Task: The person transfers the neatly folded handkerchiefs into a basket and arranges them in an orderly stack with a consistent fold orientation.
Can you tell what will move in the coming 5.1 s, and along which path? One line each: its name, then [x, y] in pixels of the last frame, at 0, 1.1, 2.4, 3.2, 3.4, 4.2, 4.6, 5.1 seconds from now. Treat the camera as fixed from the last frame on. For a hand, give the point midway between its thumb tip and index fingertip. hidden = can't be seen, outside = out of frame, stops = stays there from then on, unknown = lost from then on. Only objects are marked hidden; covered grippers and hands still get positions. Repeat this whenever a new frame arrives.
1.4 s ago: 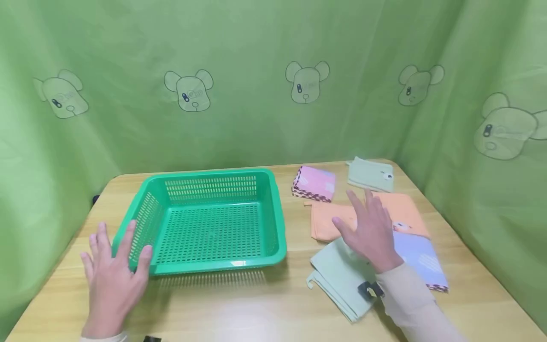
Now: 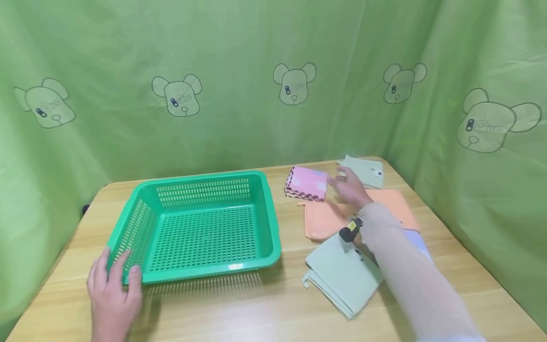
right hand: [345, 172] [338, 179] [334, 179] [333, 185] [330, 186] [328, 185] [328, 181] [328, 180]

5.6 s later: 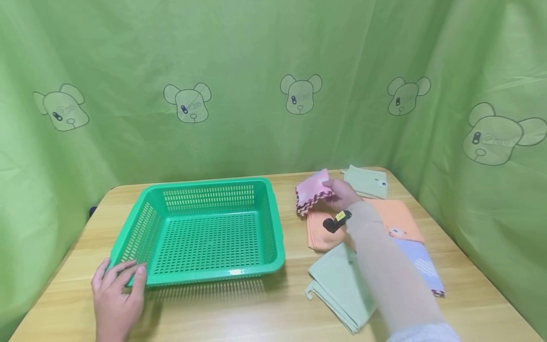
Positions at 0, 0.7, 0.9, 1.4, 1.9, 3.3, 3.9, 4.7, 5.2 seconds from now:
pink handkerchief with checkered trim: [314, 190] [315, 187] [313, 185] [311, 181] [309, 178] [292, 170] [283, 171] [266, 176] [253, 180]
right hand: [333, 182] [333, 178] [333, 175] [330, 170] [328, 165] [312, 157] [303, 157] [286, 162] [275, 165]

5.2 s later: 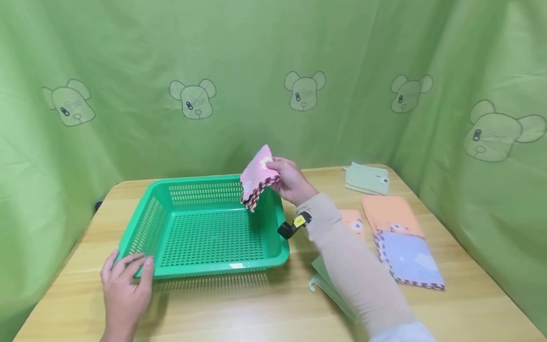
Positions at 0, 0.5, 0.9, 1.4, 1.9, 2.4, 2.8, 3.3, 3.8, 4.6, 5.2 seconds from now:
pink handkerchief with checkered trim: [257, 176] [253, 185] [248, 188] [243, 191] [237, 194] [235, 194] [224, 196] [220, 210] [223, 219] [221, 224] [221, 225]
right hand: [278, 161] [273, 169] [268, 173] [261, 176] [255, 178] [251, 178] [242, 181] [236, 200] [245, 212] [252, 217] [254, 216]

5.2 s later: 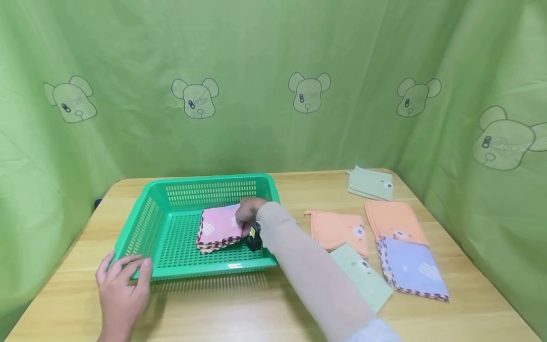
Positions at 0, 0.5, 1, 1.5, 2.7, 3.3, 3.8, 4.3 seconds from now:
right hand: [254, 218] [255, 223] [253, 223] [254, 212] [266, 176] [306, 169] [336, 177] [362, 177]

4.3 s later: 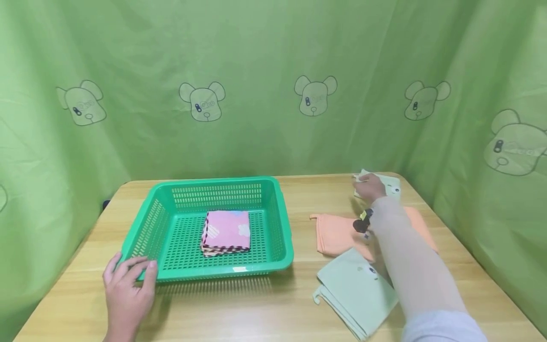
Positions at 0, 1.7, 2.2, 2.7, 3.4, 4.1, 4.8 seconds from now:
light green folded handkerchief: [379, 185] [371, 188] [367, 187] [363, 186] [355, 185] hidden hidden
right hand: [369, 180] [390, 200] unknown

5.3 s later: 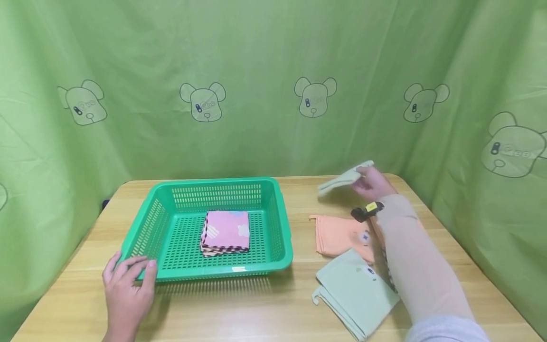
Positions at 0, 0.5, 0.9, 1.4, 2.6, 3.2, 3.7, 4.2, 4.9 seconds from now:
light green folded handkerchief: [345, 179] [340, 175] [337, 173] [334, 172] [327, 168] [323, 166] [320, 166] [314, 164] [305, 161]
right hand: [364, 171] [361, 165] [358, 164] [354, 162] [348, 158] [344, 156] [342, 156] [336, 154] [326, 150]

